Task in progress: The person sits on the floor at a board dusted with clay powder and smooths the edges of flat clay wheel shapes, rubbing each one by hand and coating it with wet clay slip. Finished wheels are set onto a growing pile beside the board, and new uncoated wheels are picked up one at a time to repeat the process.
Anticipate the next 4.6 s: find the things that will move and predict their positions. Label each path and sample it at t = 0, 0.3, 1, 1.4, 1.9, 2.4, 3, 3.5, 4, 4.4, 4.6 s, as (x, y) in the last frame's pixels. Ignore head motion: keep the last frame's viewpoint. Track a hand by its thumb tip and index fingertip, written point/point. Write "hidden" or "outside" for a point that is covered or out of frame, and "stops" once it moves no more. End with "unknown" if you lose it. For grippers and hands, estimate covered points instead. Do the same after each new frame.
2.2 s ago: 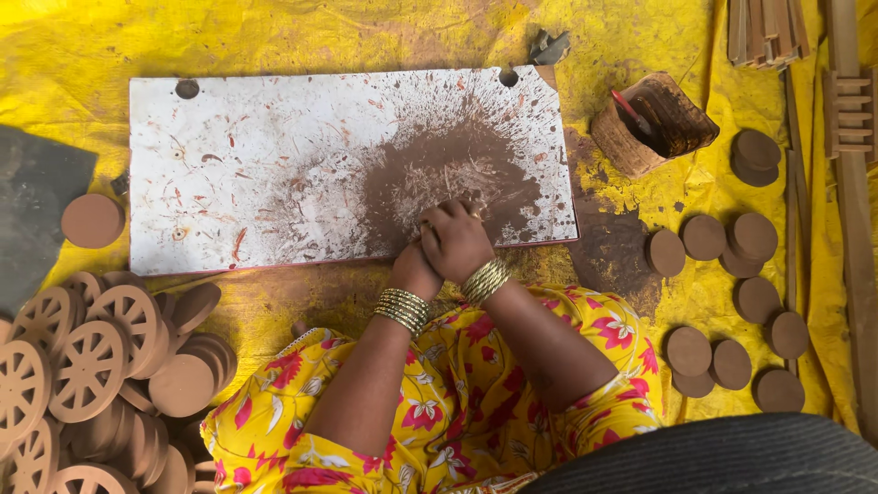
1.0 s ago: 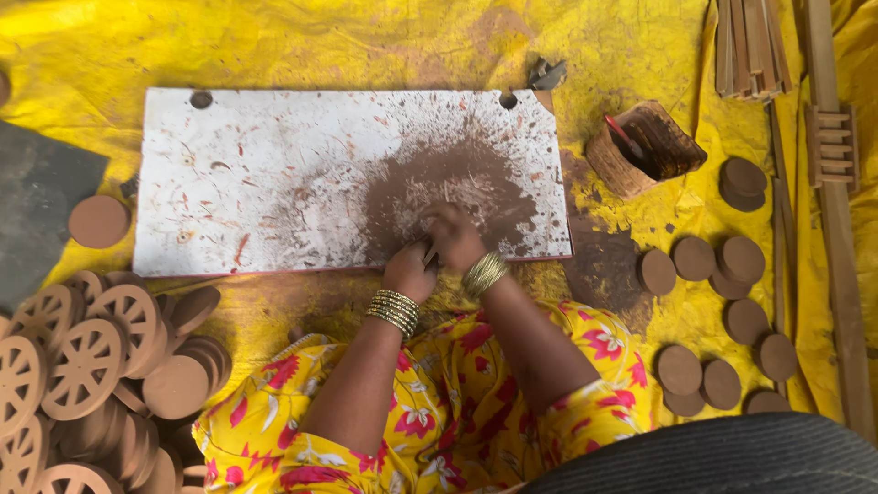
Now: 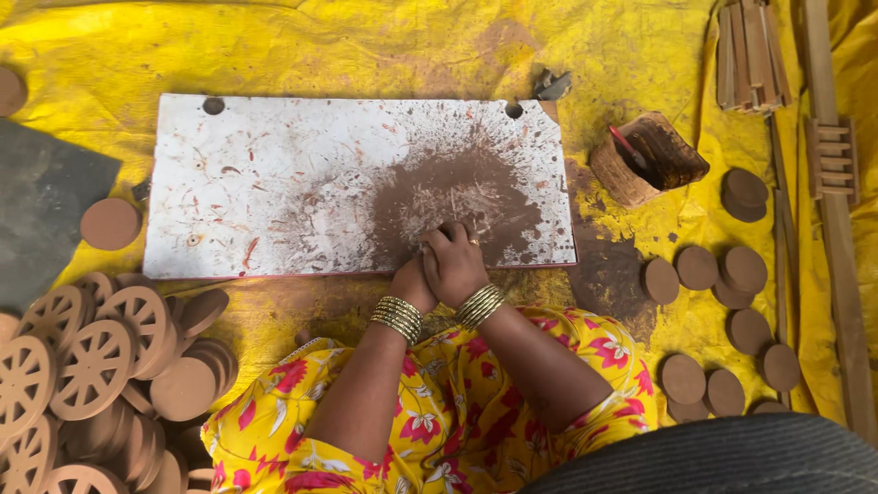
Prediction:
left hand: (446, 275)/(442, 267) (445, 279)/(446, 249) (448, 273)/(443, 251) (440, 272)/(440, 257) (446, 274)/(441, 268) (462, 280)/(457, 270) (448, 276)/(444, 251) (441, 280)/(439, 263) stops
right hand: (441, 242)/(439, 231) (451, 224)/(437, 224) (454, 225)/(444, 223) (439, 236)/(434, 227) (443, 241)/(438, 236) (459, 223)/(449, 210) (443, 223)/(429, 218) (449, 228)/(433, 222) stops

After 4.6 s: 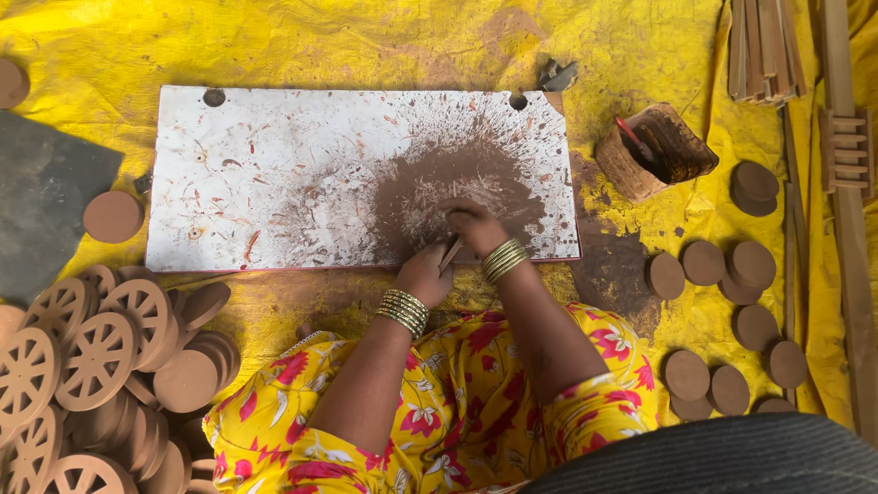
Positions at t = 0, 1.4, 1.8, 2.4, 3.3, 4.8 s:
brown spoked wheel: (450, 254) (423, 235) (423, 233) (410, 222) (420, 223) (417, 223)
left hand: (450, 267)/(445, 258) (396, 223)/(415, 213) (400, 217)/(413, 206) (386, 212)/(400, 200) (371, 209)/(411, 216) (389, 216)/(407, 209)
right hand: (447, 225)/(432, 212) (424, 226)/(427, 194) (430, 214)/(441, 184) (428, 237)/(412, 214) (427, 248)/(404, 219) (418, 243)/(423, 208)

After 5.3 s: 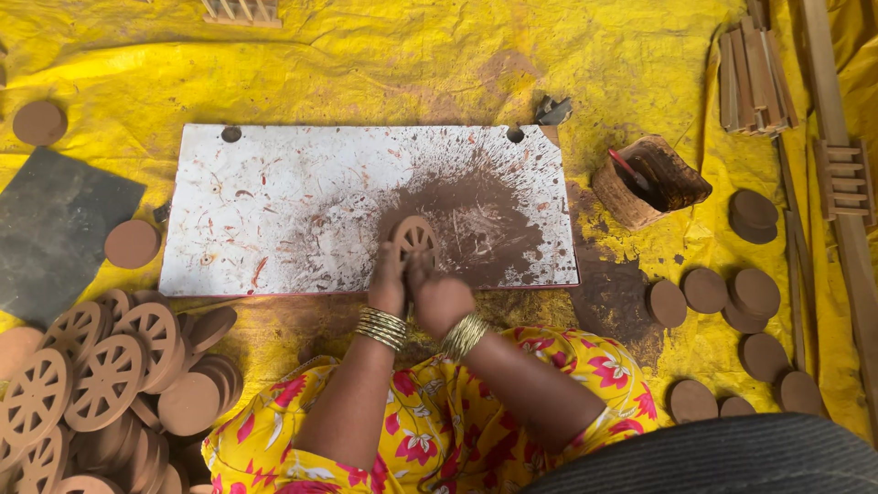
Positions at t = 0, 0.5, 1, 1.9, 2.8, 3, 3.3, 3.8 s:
brown spoked wheel: (414, 250) (415, 256) (407, 259) (397, 254) (413, 253) (414, 258) (392, 252) (399, 251)
small piece of sandpaper: (418, 265) (420, 270) (421, 265) (424, 258) (403, 264) (436, 247) (403, 290) hidden
left hand: (381, 240)/(408, 243) (388, 246)/(414, 249) (391, 241)/(409, 234) (388, 271)/(383, 227) (375, 252)/(394, 225) (398, 255)/(410, 236) (365, 244)/(375, 229) (376, 239)/(381, 220)
right hand: (424, 279)/(424, 246) (423, 285)/(429, 255) (416, 280)/(422, 247) (414, 290)/(422, 255) (415, 299)/(396, 265) (438, 276)/(430, 238) (422, 307)/(403, 272) (428, 283)/(428, 260)

